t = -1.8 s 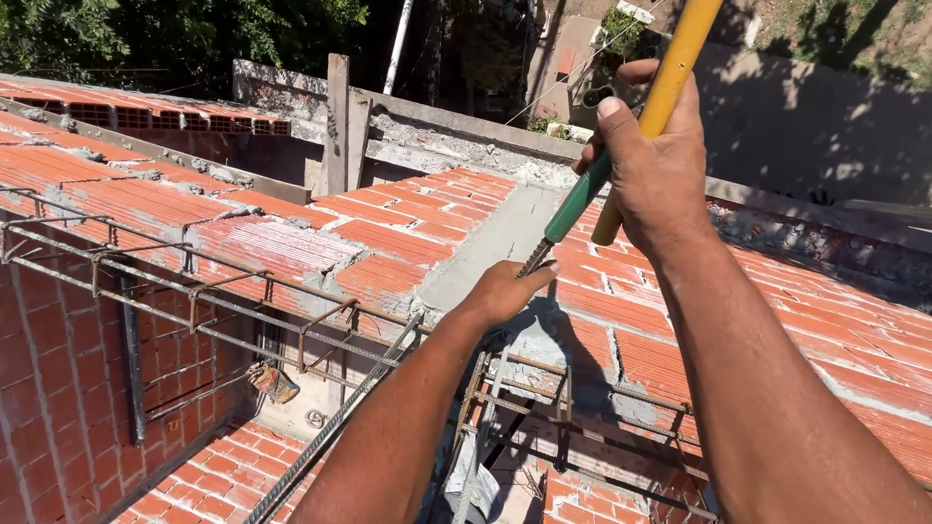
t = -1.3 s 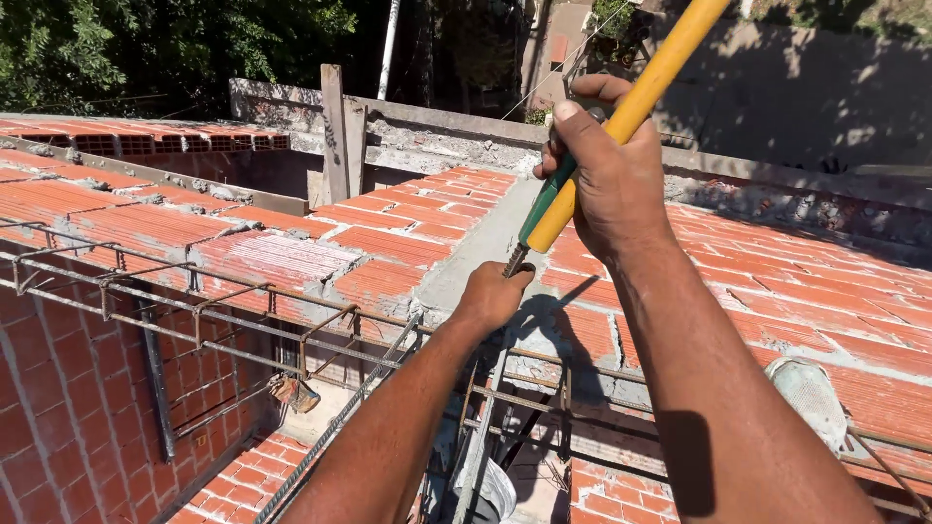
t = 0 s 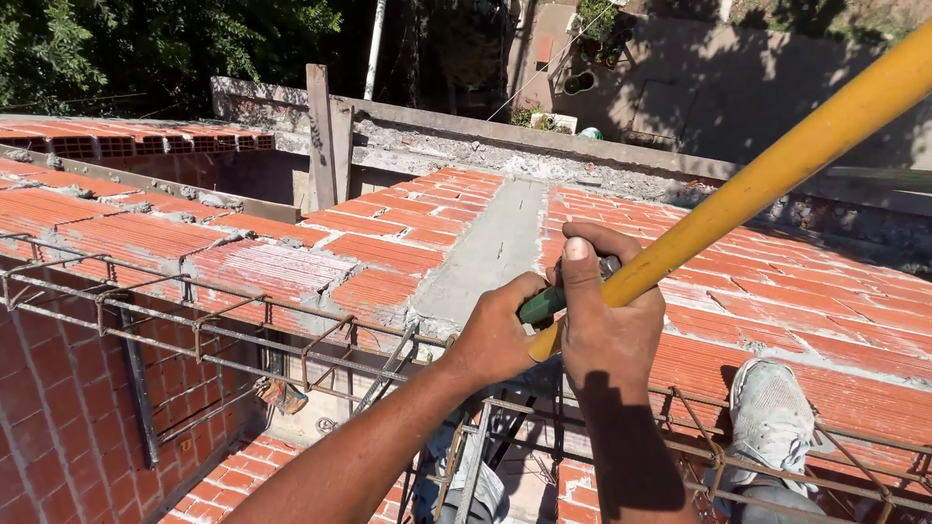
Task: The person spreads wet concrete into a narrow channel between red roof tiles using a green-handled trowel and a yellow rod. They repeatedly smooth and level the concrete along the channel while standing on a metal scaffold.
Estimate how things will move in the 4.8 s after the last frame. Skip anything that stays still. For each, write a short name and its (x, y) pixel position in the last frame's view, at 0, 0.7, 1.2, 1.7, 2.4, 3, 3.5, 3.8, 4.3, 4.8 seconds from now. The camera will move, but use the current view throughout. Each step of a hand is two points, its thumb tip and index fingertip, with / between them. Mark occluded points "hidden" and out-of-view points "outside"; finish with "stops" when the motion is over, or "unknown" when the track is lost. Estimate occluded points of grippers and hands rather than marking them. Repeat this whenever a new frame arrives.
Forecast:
green-handled rebar bending tool: (542, 306) (500, 411) (522, 412) (499, 435) (508, 334) (371, 203) (183, 268) (234, 467) outside outside
yellow pipe: (728, 204) (774, 272) (806, 321) (713, 381) (895, 286) (754, 444) outside outside outside outside
left hand: (572, 328)/(558, 309) (528, 446)/(503, 429) (543, 410)/(541, 407) (525, 458)/(495, 452) (510, 346)/(508, 365) (418, 155)/(443, 228) (280, 222)/(298, 309) (337, 396)/(313, 469) outside outside
right hand: (577, 244)/(571, 234) (479, 433)/(471, 421) (517, 401)/(507, 369) (513, 449)/(493, 442) (740, 360)/(721, 361) outside/(743, 514) outside outside outside outside

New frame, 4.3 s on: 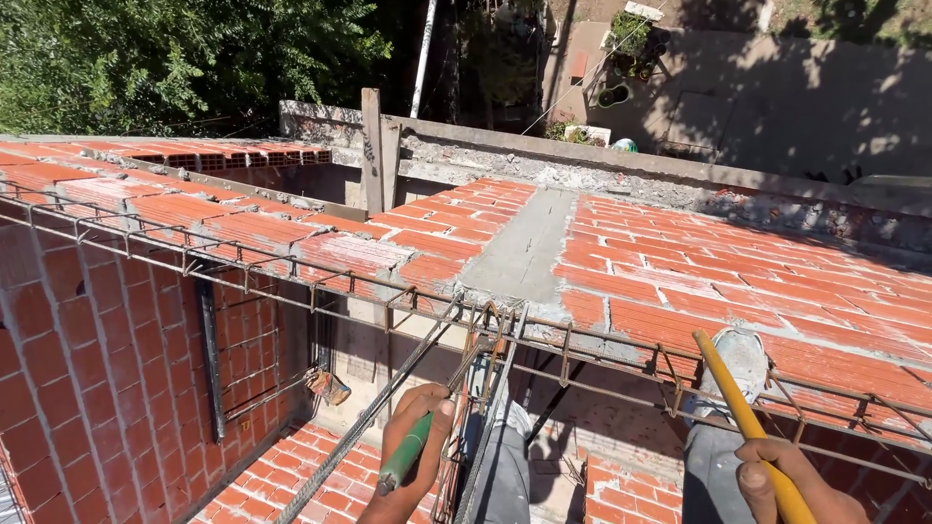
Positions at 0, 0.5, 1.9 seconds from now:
green-handled rebar bending tool: (411, 445) (434, 469) (474, 359)
yellow pipe: (750, 429) (722, 434) (560, 236)
left hand: (446, 407)/(454, 417) (464, 431)/(474, 435) (501, 334)/(504, 345)
right hand: (744, 451)/(740, 457) (711, 448)/(705, 432) (580, 162)/(588, 194)

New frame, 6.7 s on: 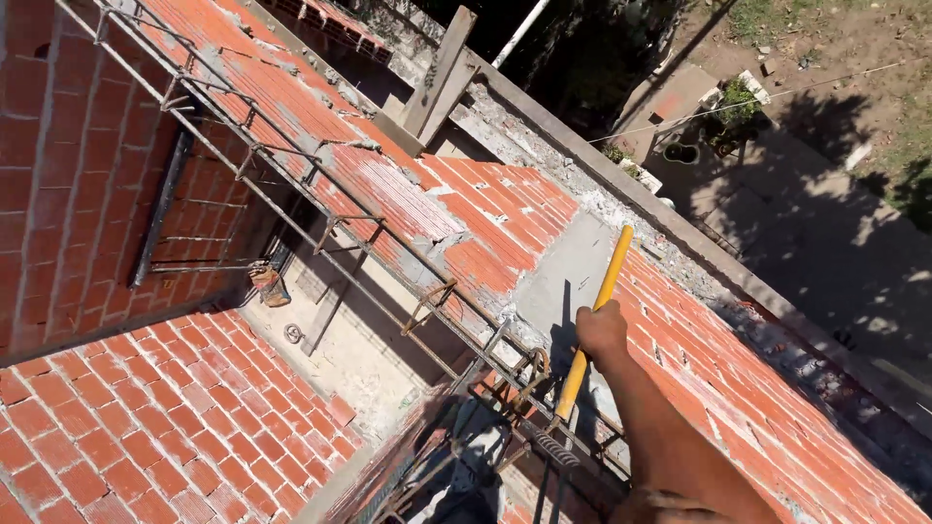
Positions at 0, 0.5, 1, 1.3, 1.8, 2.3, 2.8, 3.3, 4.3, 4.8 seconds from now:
green-handled rebar bending tool: hidden hidden outside outside (551, 401) (742, 244) (766, 316) (669, 335) (688, 267) (718, 336)
yellow pipe: (597, 313) (609, 315) (851, 369) outside outside outside (694, 492) (691, 487) (697, 486) (677, 476)
right hand: (583, 315)/(603, 315) (598, 309)/(612, 308) (831, 352)/(832, 360) outside outside outside (682, 511)/outside (681, 507)/outside (690, 509)/outside (671, 522)/(660, 522)

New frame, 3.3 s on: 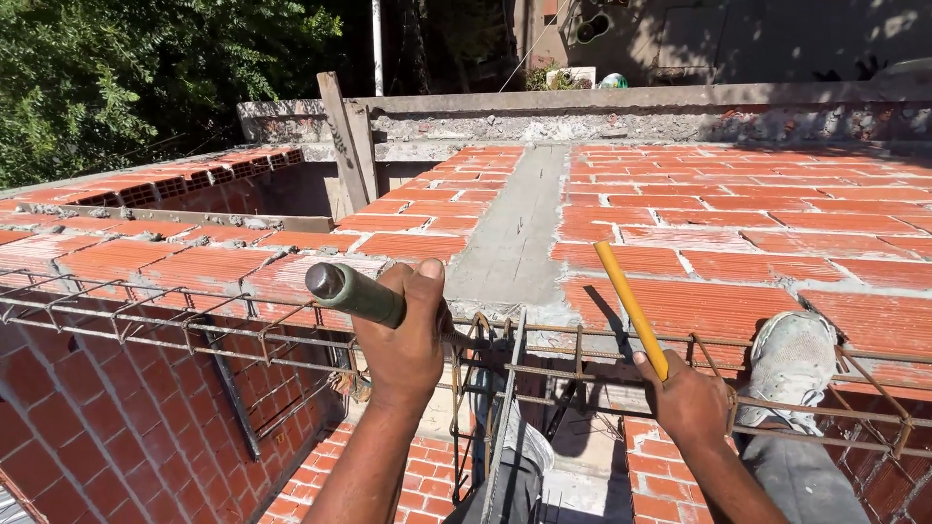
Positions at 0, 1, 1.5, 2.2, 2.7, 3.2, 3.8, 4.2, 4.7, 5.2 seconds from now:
green-handled rebar bending tool: (371, 301) (397, 234) (417, 273) (388, 237) (418, 134) (470, 112) (478, 112) (486, 151) (493, 148) (501, 165)
yellow pipe: (645, 335) (643, 332) (636, 333) (638, 330) (636, 328) (631, 330) stops
left hand: (431, 269)/(421, 322) (446, 218)/(435, 264) (468, 232)/(458, 278) (443, 221)/(422, 268) (455, 145)/(435, 172) (495, 137)/(476, 153) (486, 140)/(487, 148) (499, 156)/(486, 163) (502, 158)/(494, 173) (509, 186)/(500, 195)
right hand: (639, 357)/(656, 373) (640, 355)/(649, 375) (648, 371)/(645, 375) (654, 368)/(649, 370) (648, 361)/(647, 370) (640, 377)/(647, 362) (653, 392)/(652, 373) (638, 354)/(647, 384) (637, 375)/(651, 392) (646, 352)/(653, 397)

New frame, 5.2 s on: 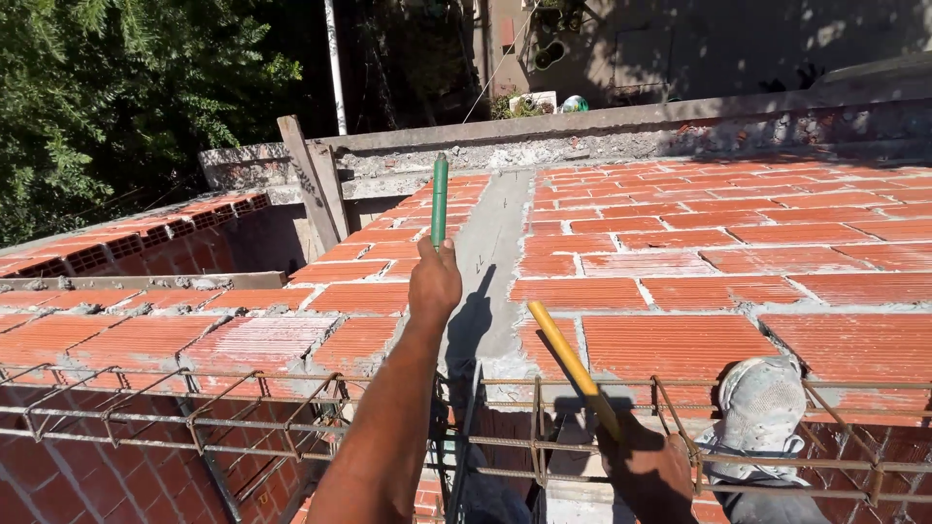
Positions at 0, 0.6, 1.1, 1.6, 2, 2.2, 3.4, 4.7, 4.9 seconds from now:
green-handled rebar bending tool: (438, 221) (483, 236) (476, 232) (476, 256) (447, 216) (413, 214) outside outside (159, 522)
left hand: (447, 242)/(442, 250) (476, 275)/(473, 292) (471, 274)/(466, 293) (471, 278)/(464, 297) (448, 258)/(452, 288) (418, 262)/(428, 288) (310, 453)/(310, 472) (271, 472)/(279, 467) (248, 472)/(260, 483)
right hand: (606, 407)/(618, 456) (602, 413)/(621, 449) (615, 426)/(621, 469) (607, 401)/(629, 435) (602, 416)/(618, 438) (599, 413)/(620, 423) (616, 423)/(631, 429) stops

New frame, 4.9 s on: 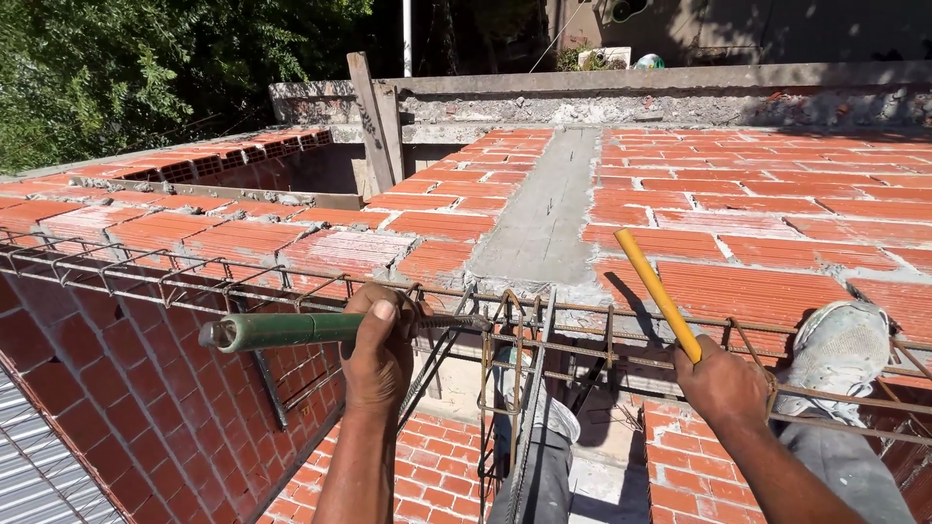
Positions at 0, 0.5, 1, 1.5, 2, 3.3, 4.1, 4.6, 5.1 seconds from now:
green-handled rebar bending tool: (323, 327) (329, 300) (435, 157) (517, 217) (307, 152) (565, 89) (415, 161) (400, 254) (387, 221)
left hand: (390, 302)/(393, 318) (396, 277)/(388, 310) (474, 176)/(454, 202) (538, 233)/(518, 248) (365, 167)/(355, 188) (582, 127)/(560, 144) (476, 166)/(462, 198) (497, 264)/(494, 279) (449, 218)/(452, 247)
right hand: (679, 350)/(694, 358) (676, 351)/(689, 363) (671, 348)/(689, 360) (670, 343)/(682, 351) (669, 341)/(681, 355) (682, 361)/(687, 349) (663, 347)/(677, 353) stops

